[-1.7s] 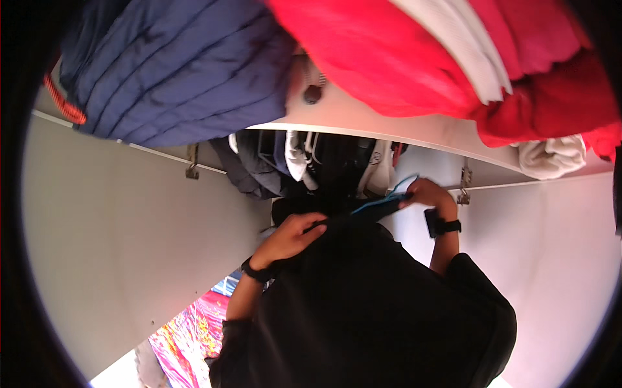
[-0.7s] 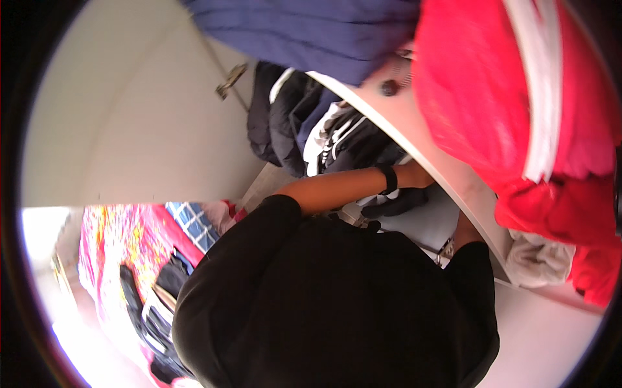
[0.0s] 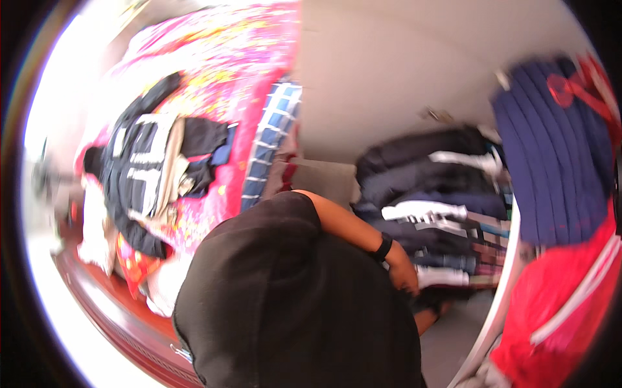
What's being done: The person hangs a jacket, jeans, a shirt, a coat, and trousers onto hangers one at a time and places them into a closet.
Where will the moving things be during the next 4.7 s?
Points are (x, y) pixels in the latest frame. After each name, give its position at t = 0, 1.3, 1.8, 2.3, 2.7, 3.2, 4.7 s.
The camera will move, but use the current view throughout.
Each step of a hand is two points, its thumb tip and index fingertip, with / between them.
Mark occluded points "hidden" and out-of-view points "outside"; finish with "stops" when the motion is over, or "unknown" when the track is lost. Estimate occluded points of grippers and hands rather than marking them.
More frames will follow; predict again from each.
black and white hooded jacket: (136, 167) (133, 149) (127, 146) (183, 179) (155, 178) (169, 189) (148, 174)
pink hanger: hidden (226, 82) (227, 78) (179, 86) (148, 154) (122, 213) (115, 169)
left hand: (392, 291)/(409, 295) (176, 193)/(166, 190) (165, 173)/(163, 170) (257, 195)/(256, 203) (158, 175)/(135, 191) (120, 226)/(130, 227) (105, 177)/(116, 187)
right hand: (487, 253)/(490, 254) (235, 89)/(233, 78) (233, 81)/(240, 80) (187, 79)/(199, 72) (148, 162)/(149, 154) (143, 174)/(139, 165) (138, 138)/(134, 136)

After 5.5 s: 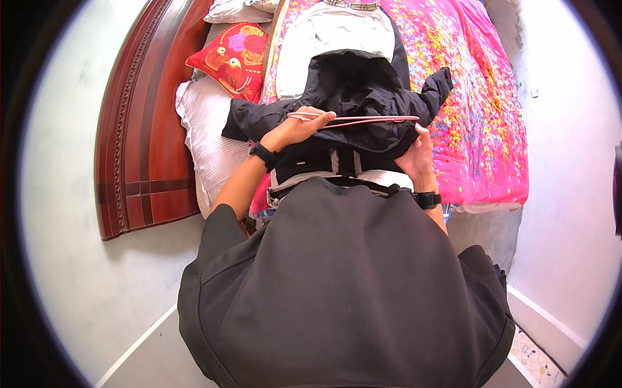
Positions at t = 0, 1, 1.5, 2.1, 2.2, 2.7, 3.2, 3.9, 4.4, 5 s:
black and white hooded jacket: (350, 136) (362, 123) (343, 117) (355, 113) (355, 120) (346, 121) (344, 118) (347, 108) (343, 118) (334, 118)
pink hanger: (350, 119) (365, 89) (356, 73) (352, 74) (347, 68) (334, 71) (337, 69) (346, 70) (354, 70) (357, 80)
left hand: (333, 113)/(315, 125) (361, 98)/(363, 91) (357, 116)/(344, 112) (357, 103)/(356, 112) (354, 98)/(353, 107) (349, 98)/(349, 105) (353, 96)/(351, 107) (331, 56)/(329, 57) (349, 95)/(338, 97) (353, 80)/(340, 79)
right hand: (410, 124)/(398, 116) (403, 127)/(427, 97) (392, 99)/(402, 89) (389, 110)/(405, 94) (397, 98)/(416, 92) (354, 120)/(367, 127) (347, 116)/(369, 119) (347, 125)/(358, 125) (371, 106)/(379, 114) (345, 108)/(367, 82)

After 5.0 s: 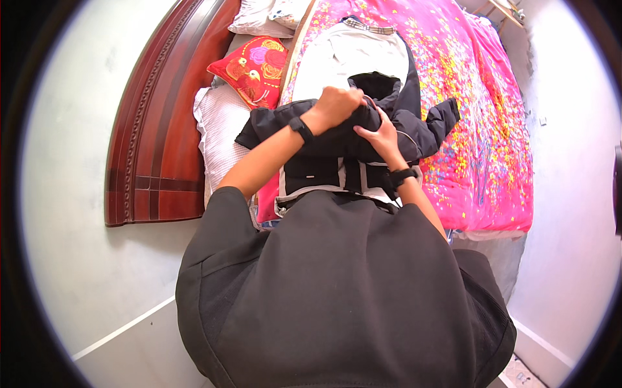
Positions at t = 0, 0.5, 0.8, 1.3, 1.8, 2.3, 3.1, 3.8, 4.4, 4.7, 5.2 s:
black and white hooded jacket: (345, 136) (348, 141) (352, 151) (354, 155) (346, 147) (346, 138) (350, 149) (347, 143) (348, 142) (348, 148) (355, 135)
pink hanger: (369, 101) (367, 104) (369, 113) (373, 114) (373, 123) (372, 95) (376, 104) (376, 107) hidden hidden hidden
left hand: (365, 100)/(354, 99) (359, 95)/(348, 97) (361, 127)/(350, 127) (372, 128)/(368, 124) (367, 107)/(361, 107) (374, 90)/(362, 85) (374, 126)/(373, 118) (366, 117)/(367, 111) (377, 108)/(374, 113) (379, 119)/(364, 122) (372, 161)/(366, 152)
right hand: (356, 127)/(379, 104) (360, 133)/(378, 111) (358, 131)/(387, 111) (366, 131)/(391, 114) (371, 132)/(375, 126) (381, 128)/(389, 122) (393, 127)/(404, 124) (396, 127)/(403, 119) (378, 116)/(381, 109) (370, 136)/(372, 123) (383, 142)/(379, 138)

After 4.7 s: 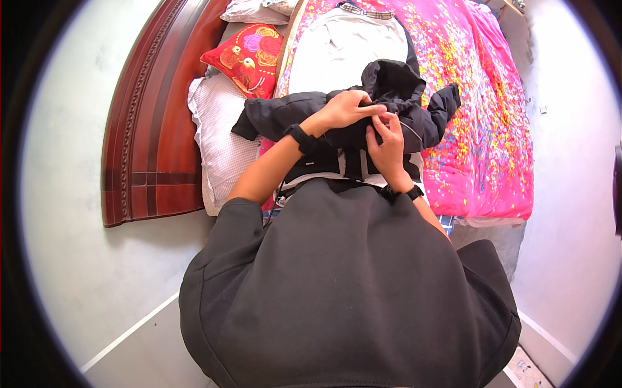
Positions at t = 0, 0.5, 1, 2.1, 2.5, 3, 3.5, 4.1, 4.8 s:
black and white hooded jacket: (348, 136) (355, 123) (351, 129) (421, 202) (412, 310) (347, 364) (290, 339) (265, 355) (260, 360)
pink hanger: hidden hidden hidden hidden (340, 300) (328, 353) (269, 330) (254, 366) hidden
left hand: (380, 106)/(364, 109) (374, 149)/(367, 140) (355, 172)/(357, 161) (344, 192)/(339, 183) (363, 281)/(369, 262) (354, 354)/(372, 353) (301, 332)/(302, 336) (264, 356)/(262, 354) (244, 381)/(244, 382)
right hand: (370, 124)/(373, 110) (384, 129)/(379, 125) (365, 160)/(361, 158) (406, 243)/(420, 253) (349, 320)/(378, 340) (312, 353)/(330, 361) (248, 319)/(258, 322) (243, 352)/(240, 338) (238, 385)/(236, 387)

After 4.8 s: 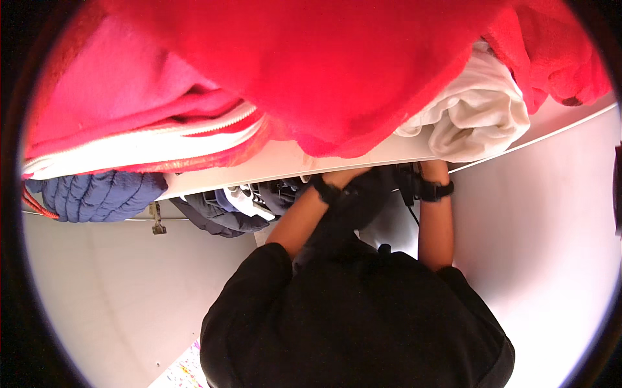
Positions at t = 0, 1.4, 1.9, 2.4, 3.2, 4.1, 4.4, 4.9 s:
blue hanger: hidden hidden hidden (200, 362) (203, 358) (235, 364) outside outside
left hand: (383, 141)/(383, 130) (309, 336)/(311, 338) (310, 359)/(313, 362) (314, 366)/(315, 377) (314, 367)/(317, 373) (300, 381)/(304, 380) (267, 369)/(261, 364) outside
right hand: (393, 130)/(396, 115) (268, 341)/(259, 340) (274, 359)/(270, 360) (226, 346)/(224, 343) (203, 342)/(201, 340) (229, 347)/(225, 344) (238, 378)/(233, 373) outside

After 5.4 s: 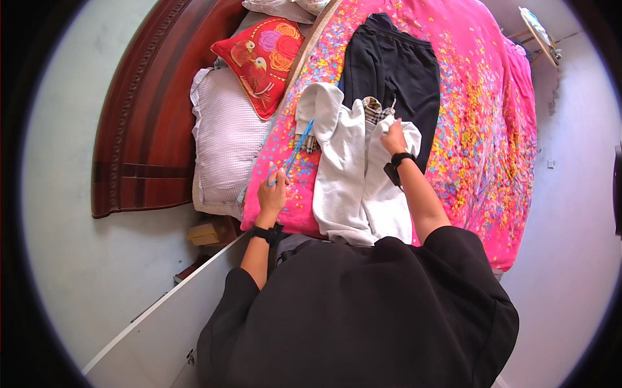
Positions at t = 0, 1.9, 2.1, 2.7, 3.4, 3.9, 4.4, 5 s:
white shirt with plaid collar: (358, 170) (377, 231) (387, 236) (377, 211) (397, 249) (361, 311) (303, 366) (236, 367)
blue hanger: (294, 155) (461, 295) (445, 272) (414, 253) (413, 231) (345, 341) outside outside
left hand: (285, 166)/(286, 180) (479, 261)/(459, 244) (456, 229)/(434, 216) (398, 220)/(416, 220) (420, 232)/(419, 221) (319, 250)/(321, 230) (335, 370)/(348, 376) (238, 378)/(251, 375)
right hand: (385, 133)/(393, 119) (434, 241)/(430, 234) (462, 256)/(456, 246) (478, 214)/(473, 213) (431, 246)/(451, 234) (351, 342)/(354, 353) (275, 366)/(277, 358) (208, 358)/(207, 364)

